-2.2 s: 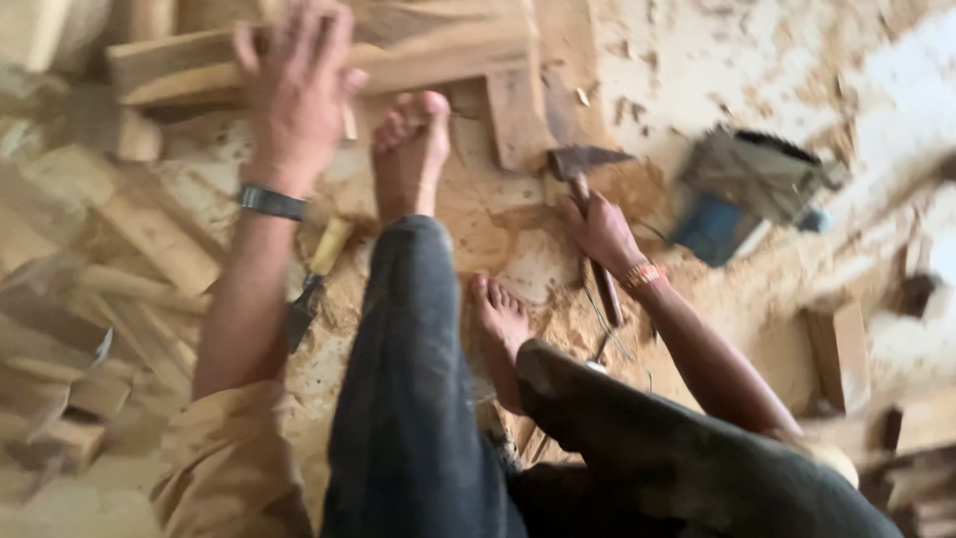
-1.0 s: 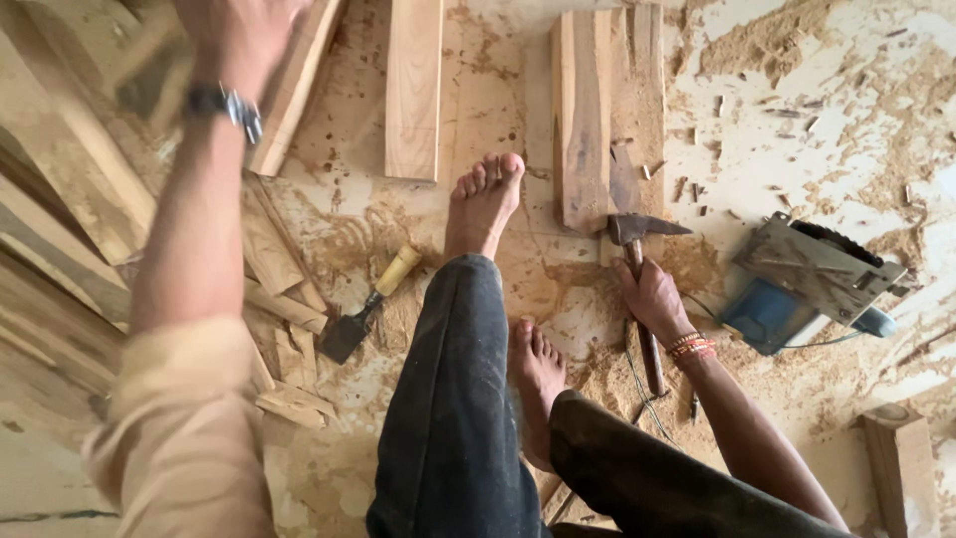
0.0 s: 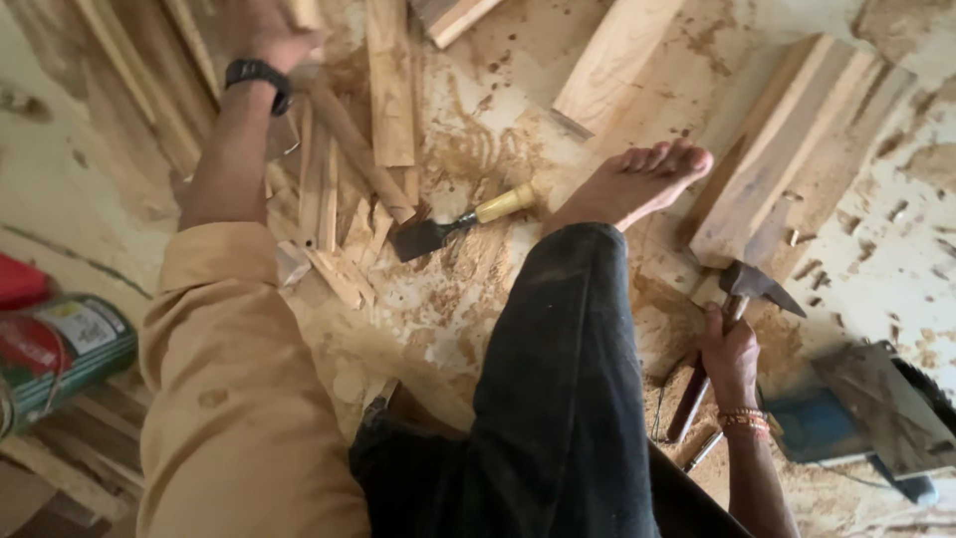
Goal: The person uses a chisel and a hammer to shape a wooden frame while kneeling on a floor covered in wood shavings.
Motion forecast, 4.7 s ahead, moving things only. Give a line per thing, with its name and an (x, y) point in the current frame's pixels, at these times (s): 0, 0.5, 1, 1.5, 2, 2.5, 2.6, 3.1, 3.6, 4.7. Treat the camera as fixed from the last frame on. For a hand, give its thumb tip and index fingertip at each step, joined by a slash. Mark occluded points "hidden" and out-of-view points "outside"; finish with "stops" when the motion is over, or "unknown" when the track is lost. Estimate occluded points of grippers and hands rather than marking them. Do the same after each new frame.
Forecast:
hammer with dark wooden handle: (724, 332) (734, 333) (719, 331) (705, 317) (710, 324) (721, 322) (721, 325) (711, 312) (715, 310) (713, 304)
curved wooden plank with dark grain: (254, 22) (260, 47) (317, 99) (609, 103) (653, 58) (653, 58) (653, 58) (622, 54) (601, 71) (556, 74)
left hand: (315, 27)/(274, 1) (288, 52)/(258, 42) (334, 242)/(292, 186) (474, 101)/(490, 78) (418, 116)/(416, 120) outside outside (505, 53)/(537, 3) (532, 99)/(560, 8) (445, 214)/(439, 179)
right hand: (709, 308)/(705, 338) (721, 304)/(713, 333) (700, 300)/(704, 309) (689, 296)/(697, 310) (698, 301)/(705, 323) (706, 294)/(708, 317) (703, 291)/(706, 313) (697, 288)/(703, 309) (699, 281)/(707, 300) (702, 283)/(705, 300)

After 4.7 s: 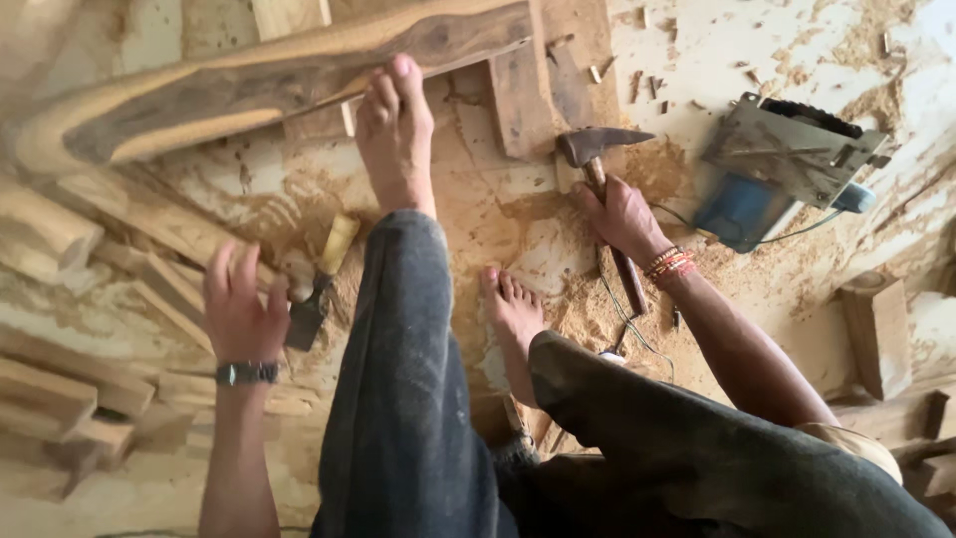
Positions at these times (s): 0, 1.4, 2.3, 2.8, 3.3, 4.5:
hammer with dark wooden handle: (606, 205) (594, 210) (600, 198) (608, 134) (624, 7) hidden
wide chisel with yellow handle: (321, 281) (281, 58) outside outside hidden outside
left hand: (287, 267)/(258, 238) (301, 71)/(253, 49) outside outside outside outside
right hand: (584, 191)/(600, 202) (567, 198)/(587, 210) (575, 147)/(569, 185) unknown

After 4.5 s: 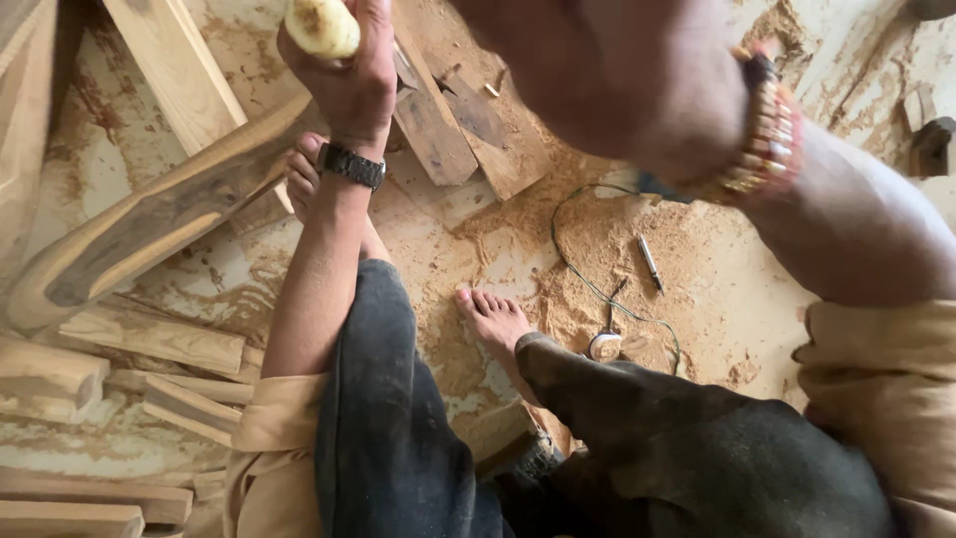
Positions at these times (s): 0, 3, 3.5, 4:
hammer with dark wooden handle: hidden (536, 117) (498, 57) (565, 196)
wide chisel with yellow handle: (344, 37) hidden (395, 12) (235, 106)
right hand: (448, 41)/(442, 45) (464, 154)/(458, 119) (462, 8)/(483, 35) (526, 154)/(546, 194)

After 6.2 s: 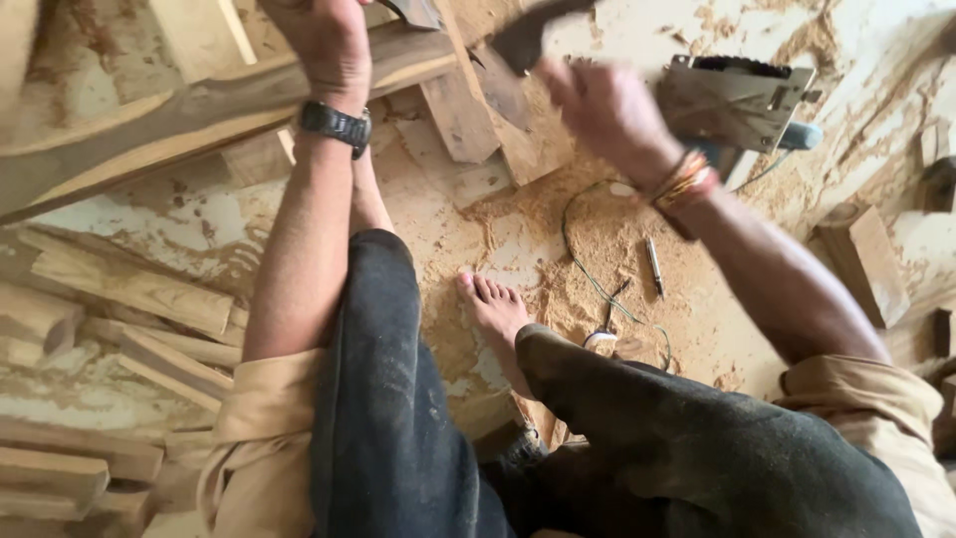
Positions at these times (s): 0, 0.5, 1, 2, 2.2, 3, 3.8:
hammer with dark wooden handle: (590, 105) (550, 60) outside outside outside hidden outside
wide chisel with yellow handle: hidden hidden (408, 39) (358, 14) (375, 42) (405, 37) (337, 6)

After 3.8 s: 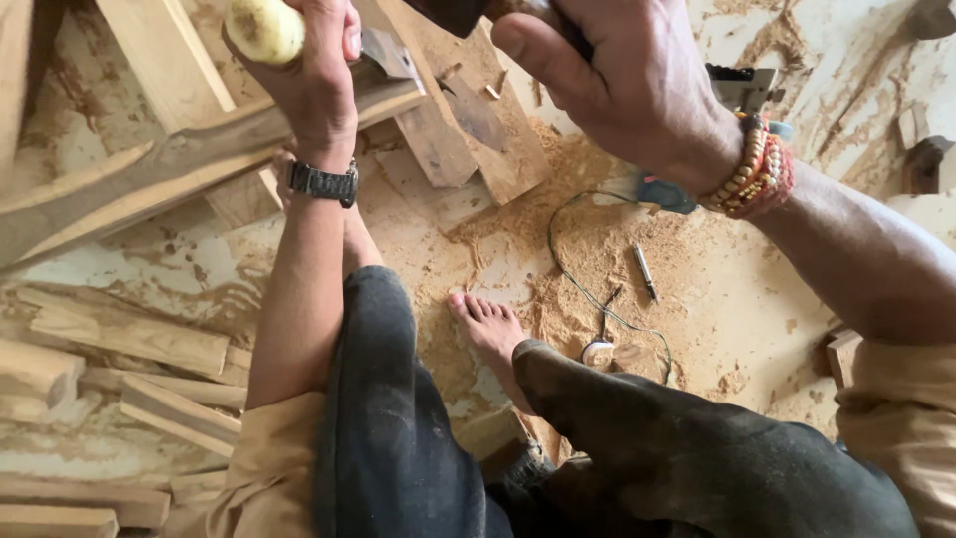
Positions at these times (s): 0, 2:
wide chisel with yellow handle: (321, 40) (388, 27)
left hand: outside/(315, 6) outside
right hand: (520, 47)/(551, 60) (469, 321)/(459, 293)

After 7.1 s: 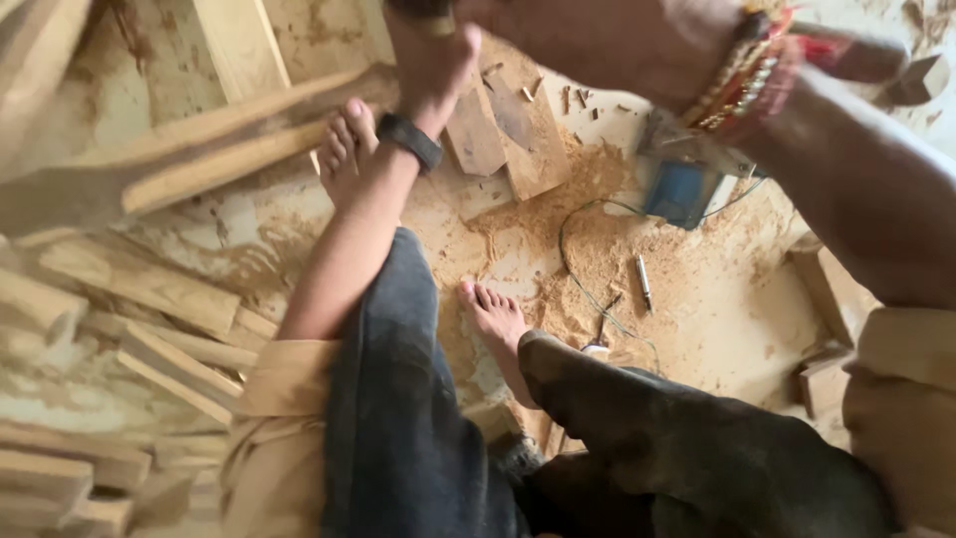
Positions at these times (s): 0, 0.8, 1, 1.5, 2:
hammer with dark wooden handle: (597, 22) (665, 87) (663, 91) (640, 76) (609, 55)
wide chisel with yellow handle: (438, 25) (426, 72) (438, 26) (419, 70) (428, 85)
left hand: (462, 8)/(430, 3) (426, 9)/(422, 42) outside (446, 25)/(433, 52) (457, 76)/(434, 46)
right hand: (449, 37)/(485, 17) (629, 83)/(664, 110) (625, 91)/(660, 111) (691, 49)/(675, 48) (524, 62)/(520, 41)

